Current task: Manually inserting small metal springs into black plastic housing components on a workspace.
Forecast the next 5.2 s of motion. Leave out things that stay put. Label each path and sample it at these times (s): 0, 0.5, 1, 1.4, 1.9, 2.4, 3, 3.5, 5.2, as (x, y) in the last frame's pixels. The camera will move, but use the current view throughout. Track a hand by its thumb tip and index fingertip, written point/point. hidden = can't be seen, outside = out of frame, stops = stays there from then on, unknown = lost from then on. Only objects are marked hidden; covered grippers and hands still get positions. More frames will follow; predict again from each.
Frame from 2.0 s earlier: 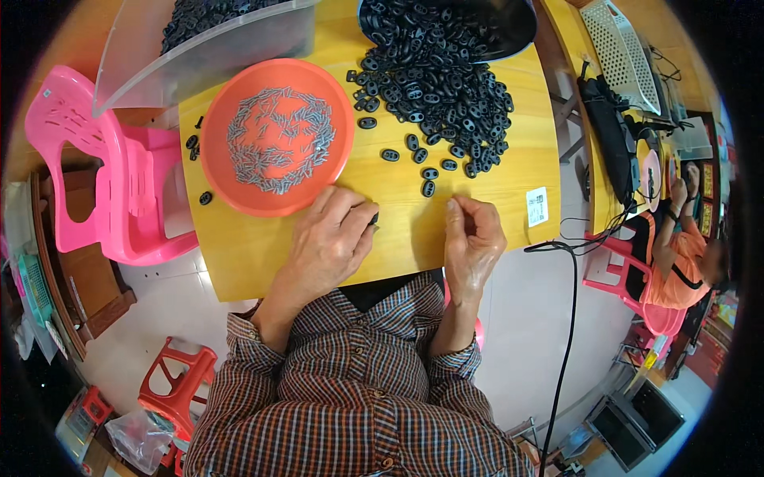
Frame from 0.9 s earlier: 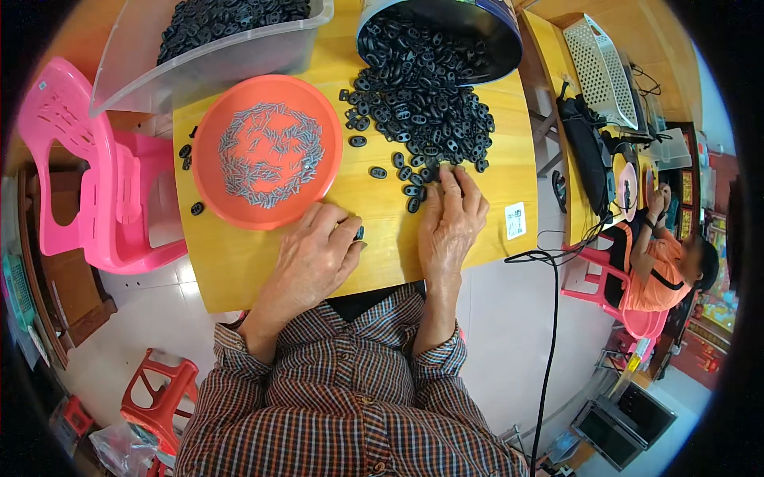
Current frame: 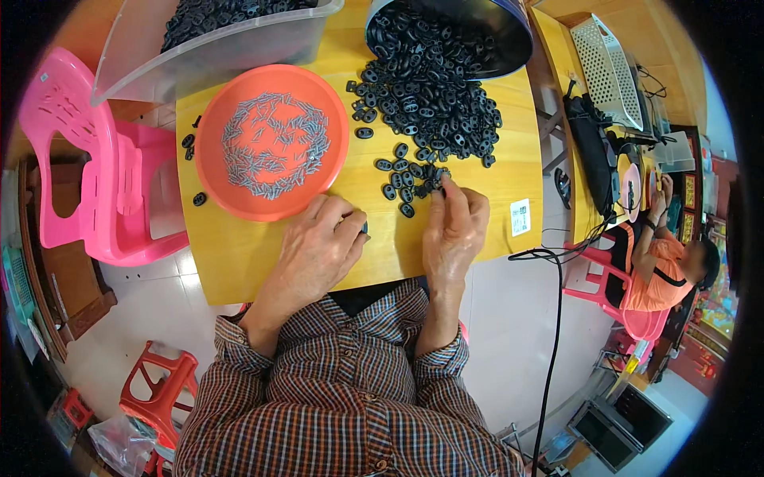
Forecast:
small black plastic insert: hidden hidden hidden hidden hidden (446, 180) (389, 228) (419, 225) (382, 230)
left hand: (360, 241)/(361, 220) (362, 240)/(362, 219) (362, 240)/(361, 219) (363, 240)/(361, 222) (364, 240)/(361, 222) (362, 232)/(359, 217) (369, 233)/(379, 216) (364, 228)/(371, 220) (369, 231)/(373, 228)
right hand: (441, 198)/(447, 184) (453, 196)/(457, 188) (458, 180)/(462, 173) (459, 184)/(460, 176) (455, 186)/(458, 180) (452, 189)/(455, 181) (404, 225)/(403, 212) (416, 238)/(424, 230) (390, 236)/(387, 237)

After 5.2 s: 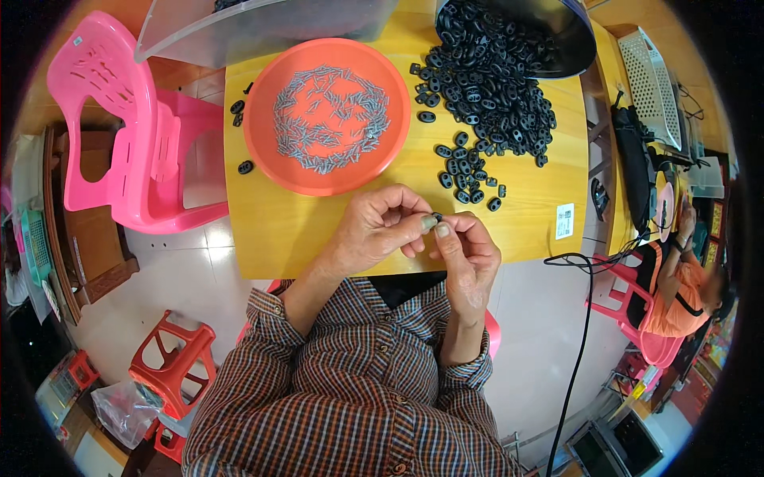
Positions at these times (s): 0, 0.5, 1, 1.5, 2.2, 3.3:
small black plastic insert: (437, 218) (436, 216) (448, 208) (444, 205) stops
left hand: (424, 218)/(428, 215) (422, 218)/(426, 215) (362, 186)/(354, 163) (371, 199)/(353, 159) (361, 194)/(357, 174) (347, 190)/(352, 174)
right hand: (444, 225)/(441, 226) (443, 222)/(439, 226) (454, 214)/(452, 219) (450, 210)/(449, 216) stops

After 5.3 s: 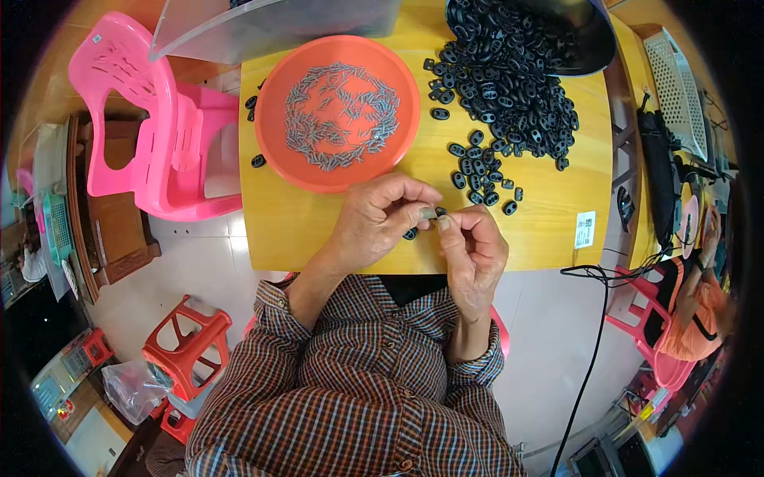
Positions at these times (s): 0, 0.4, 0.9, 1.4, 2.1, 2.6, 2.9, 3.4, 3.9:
small black plastic insert: (441, 212) (448, 208) (450, 206) (449, 210) (511, 219) (518, 218) stops
left hand: (425, 210)/(432, 201) (430, 205)/(436, 197) (434, 206)/(439, 202) (433, 211)/(439, 208) (449, 197)/(462, 186) (480, 205)/(485, 189) (481, 207)/(490, 191) (483, 210)/(492, 194) (482, 211)/(486, 197)
right hand: (445, 223)/(448, 229) (455, 218)/(451, 221) (454, 217)/(452, 218) (454, 218)/(451, 223) (518, 225)/(513, 230) (524, 224)/(518, 227) stops

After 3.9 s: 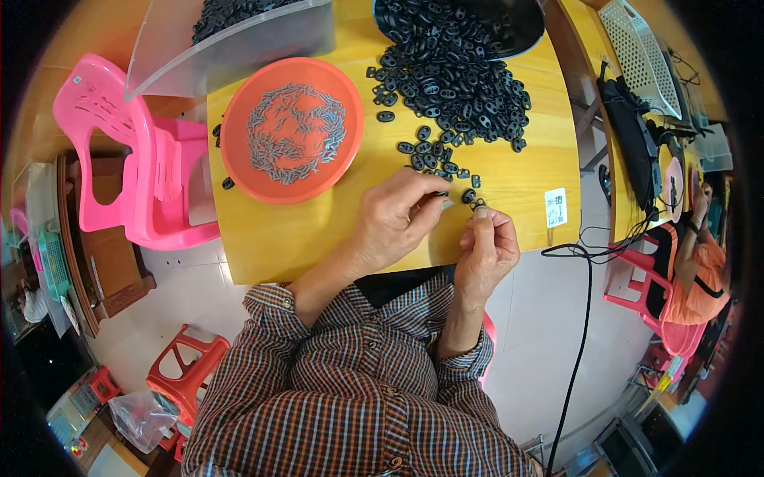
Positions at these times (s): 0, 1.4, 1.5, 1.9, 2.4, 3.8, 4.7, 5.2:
small black plastic insert: (479, 205) (436, 209) (435, 211) (433, 211) (432, 213) (424, 222) (422, 215) hidden
black oval plastic housing: (439, 194) (420, 198) (420, 200) (421, 201) (422, 206) (418, 217) (417, 212) (414, 219)
left hand: (439, 203)/(440, 189) (412, 209)/(424, 184) (411, 211)/(423, 187) (412, 211)/(425, 190) (411, 215)/(425, 192) (406, 225)/(419, 205) (406, 221)/(416, 200) (407, 228)/(414, 205)
right hand: (486, 210)/(479, 216) (443, 214)/(444, 223) (443, 216)/(443, 224) (439, 215)/(439, 225) (438, 216)/(440, 225) (430, 226)/(428, 224) (430, 218)/(427, 215) (424, 230)/(431, 216)

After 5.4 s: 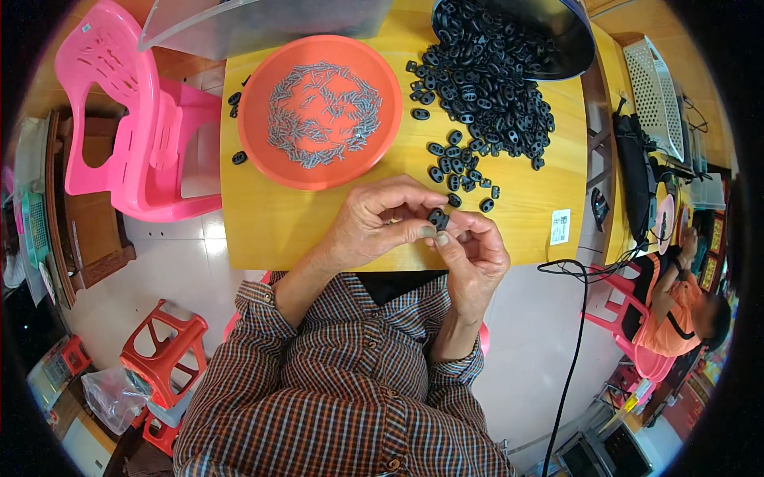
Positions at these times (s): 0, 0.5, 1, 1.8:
left hand: (428, 232)/(439, 201) (427, 220)/(436, 209) (429, 215)/(435, 212) (401, 189)/(410, 188)
right hand: (443, 235)/(454, 217) (448, 226)/(447, 226) (450, 221)/(449, 232) (445, 217)/(438, 224)

